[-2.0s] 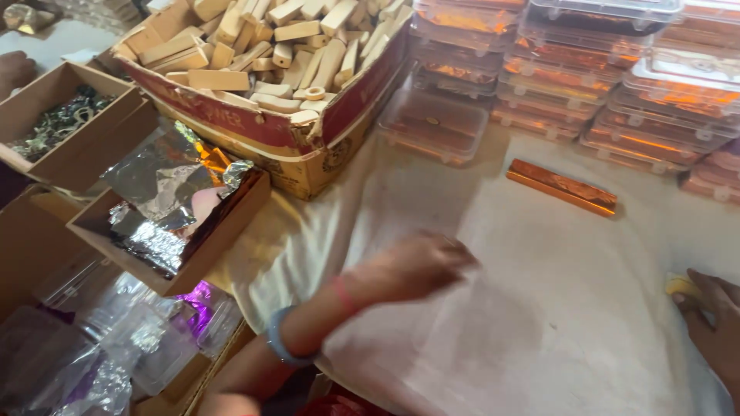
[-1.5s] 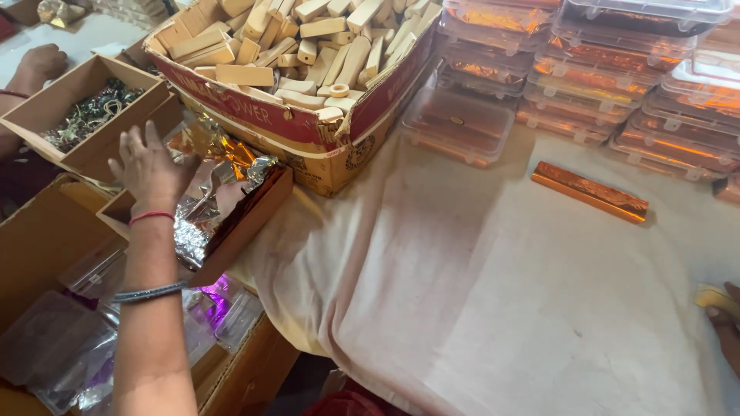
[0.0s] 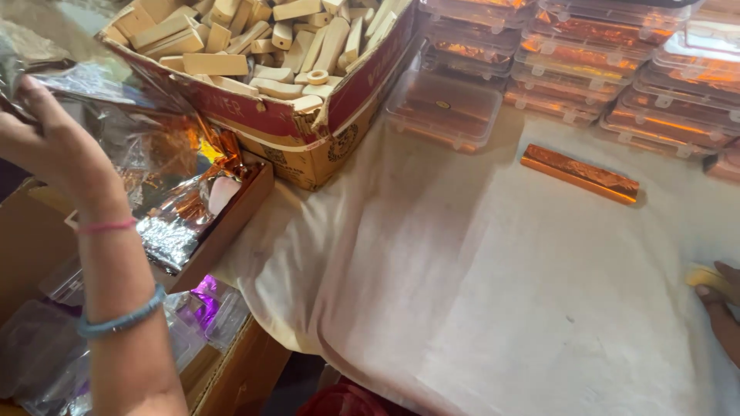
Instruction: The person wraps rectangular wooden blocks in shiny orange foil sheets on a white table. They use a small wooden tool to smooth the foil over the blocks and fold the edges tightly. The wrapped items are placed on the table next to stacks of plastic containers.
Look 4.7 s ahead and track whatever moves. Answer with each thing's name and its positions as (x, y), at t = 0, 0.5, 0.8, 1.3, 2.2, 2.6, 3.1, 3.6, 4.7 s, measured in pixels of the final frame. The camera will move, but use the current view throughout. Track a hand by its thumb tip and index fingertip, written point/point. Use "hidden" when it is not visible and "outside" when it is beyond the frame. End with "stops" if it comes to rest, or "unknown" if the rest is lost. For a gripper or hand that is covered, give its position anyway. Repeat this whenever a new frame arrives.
orange and silver foil sheet: (87, 104) (482, 229) (543, 277) (591, 284) (553, 295) (546, 306) (552, 309) (556, 305) (568, 312)
flat yellowish wooden block: (710, 278) (710, 278) (710, 278) (710, 278) (710, 278) (710, 278) (710, 278) (710, 278) (719, 294)
left hand: (30, 94)/(31, 96) (511, 276)/(534, 276) (572, 350)/(590, 343) (638, 320)/(640, 313) (595, 205)/(597, 210) (570, 232)/(550, 230) (590, 240)/(571, 237) (594, 237)/(601, 230) (607, 347)/(629, 287)
right hand: (705, 285)/(721, 276) (698, 288)/(715, 262) (699, 288)/(717, 261) (662, 326)/(647, 268) (621, 313)/(610, 314) (647, 299)/(655, 285) (583, 325)/(580, 289) (597, 331)/(586, 287) (735, 315)/outside

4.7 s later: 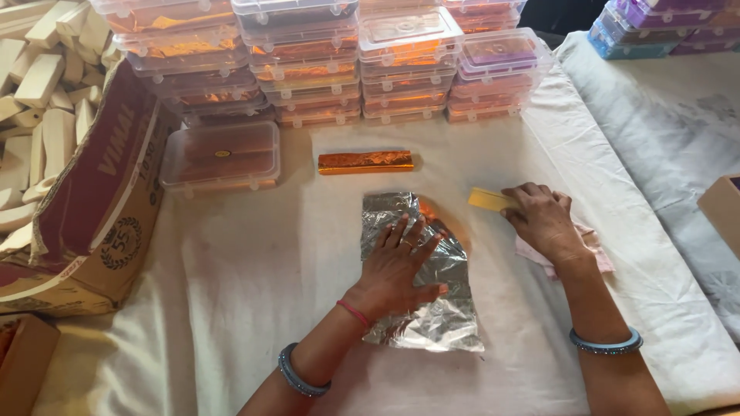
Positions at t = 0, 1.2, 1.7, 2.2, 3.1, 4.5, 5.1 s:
flat yellowish wooden block: (497, 201) (413, 225) (413, 226) (405, 229) (401, 228) (418, 227) (419, 226)
left hand: (444, 289)/(437, 233) (445, 292)/(434, 245) (439, 292)/(432, 243) (454, 331)/(450, 276) (457, 339)/(450, 278) (400, 232)/(401, 185) (397, 230)/(400, 209)
right hand: (505, 213)/(504, 191) (426, 236)/(426, 211) (427, 236)/(428, 213) (425, 234)/(417, 214) (423, 236)/(417, 215) (450, 220)/(448, 214) (450, 226)/(448, 217)

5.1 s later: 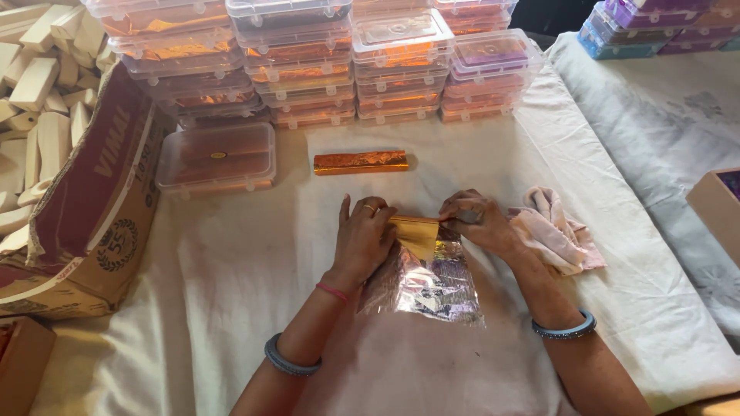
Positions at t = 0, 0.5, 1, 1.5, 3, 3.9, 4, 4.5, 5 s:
orange and silver foil sheet: (421, 273) (420, 277) (425, 268) (430, 261) (428, 280) (430, 272) (427, 268) (423, 261) (416, 245)
left hand: (392, 231)/(395, 211) (391, 227)/(394, 216) (388, 226)/(392, 220) (387, 237)/(391, 228) (385, 226)/(378, 215) (394, 234)/(391, 220) (396, 229)/(391, 216) (392, 230)/(389, 203) (366, 211)/(372, 180)
right hand: (445, 226)/(443, 218) (449, 232)/(444, 223) (429, 237)/(434, 221) (441, 225)/(439, 207) (428, 236)/(425, 216) (443, 225)/(435, 206) stops

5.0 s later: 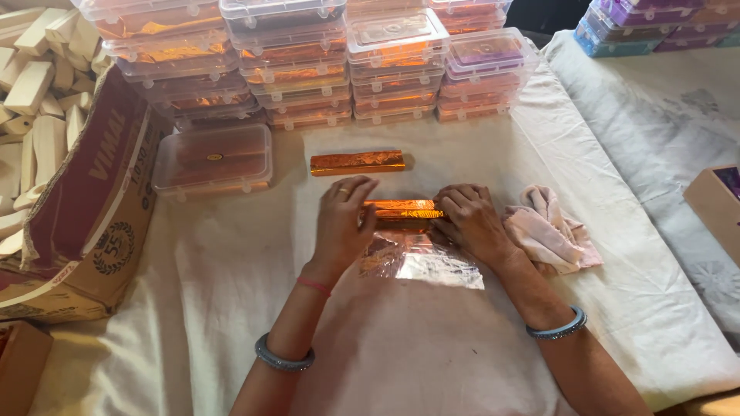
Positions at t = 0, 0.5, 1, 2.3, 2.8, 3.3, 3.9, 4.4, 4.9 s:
orange and silver foil sheet: (416, 243) (423, 242) (418, 252) (409, 256) (429, 238) (422, 255) (420, 252) stops
left hand: (366, 209)/(371, 178) (412, 247)/(417, 234) (404, 237)/(406, 219) (374, 219)/(360, 186) (382, 223)/(393, 202) (423, 298)/(402, 293) (426, 294)/(405, 287) (424, 290)/(408, 283) (420, 289)/(404, 281)
right hand: (437, 223)/(439, 205) (439, 224)/(439, 205) (440, 223)/(440, 205) (435, 221)/(435, 202) (440, 224)/(435, 206) (434, 229)/(435, 215) (432, 228)/(435, 216) (432, 228)/(433, 221) (431, 232)/(426, 211)

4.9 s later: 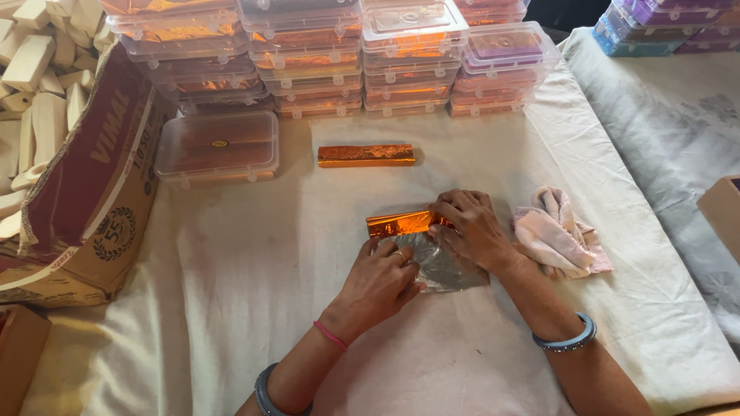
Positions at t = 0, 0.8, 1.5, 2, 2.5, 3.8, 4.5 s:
orange and silver foil sheet: (422, 245) (418, 241) (420, 242) (420, 244) (414, 235) (407, 228) (406, 233)
left hand: (422, 287)/(406, 278) (419, 290)/(412, 268) (416, 295)/(411, 270) (412, 295)/(410, 273) (407, 293)/(407, 269) (403, 279)/(405, 246) (405, 284)/(404, 260)
right hand: (435, 229)/(431, 208) (433, 226)/(435, 219) (436, 234)/(432, 217) (436, 239)/(428, 219) (436, 229)/(434, 215) (430, 234)/(427, 219) (428, 239)/(424, 232)

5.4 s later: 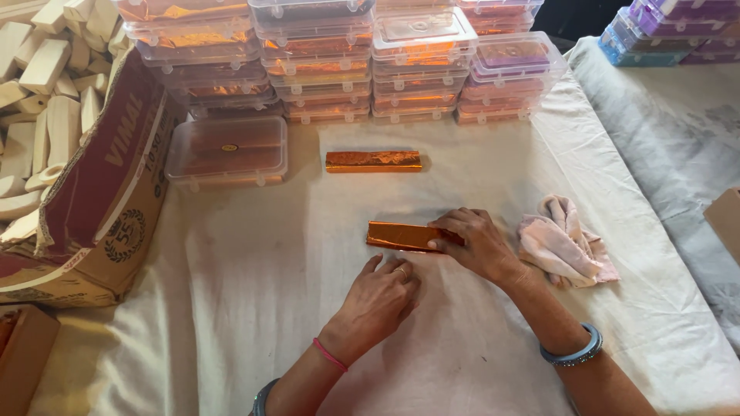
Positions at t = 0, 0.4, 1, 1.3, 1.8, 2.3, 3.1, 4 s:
orange and silver foil sheet: (414, 238) (411, 241) (410, 238) (410, 237) (406, 228) (412, 225) (407, 227) (411, 221)
left hand: (414, 302)/(411, 286) (415, 301)/(410, 285) (417, 293)/(413, 286) (416, 291)/(417, 288) (417, 289)/(417, 288) (414, 290)/(421, 286) stops
right hand: (433, 245)/(434, 227) (429, 250)/(428, 232) (428, 246)/(430, 232) (427, 245)/(429, 230) (427, 238)/(429, 223) (430, 235)/(430, 218) (432, 238)/(432, 217) (436, 229)/(439, 210)

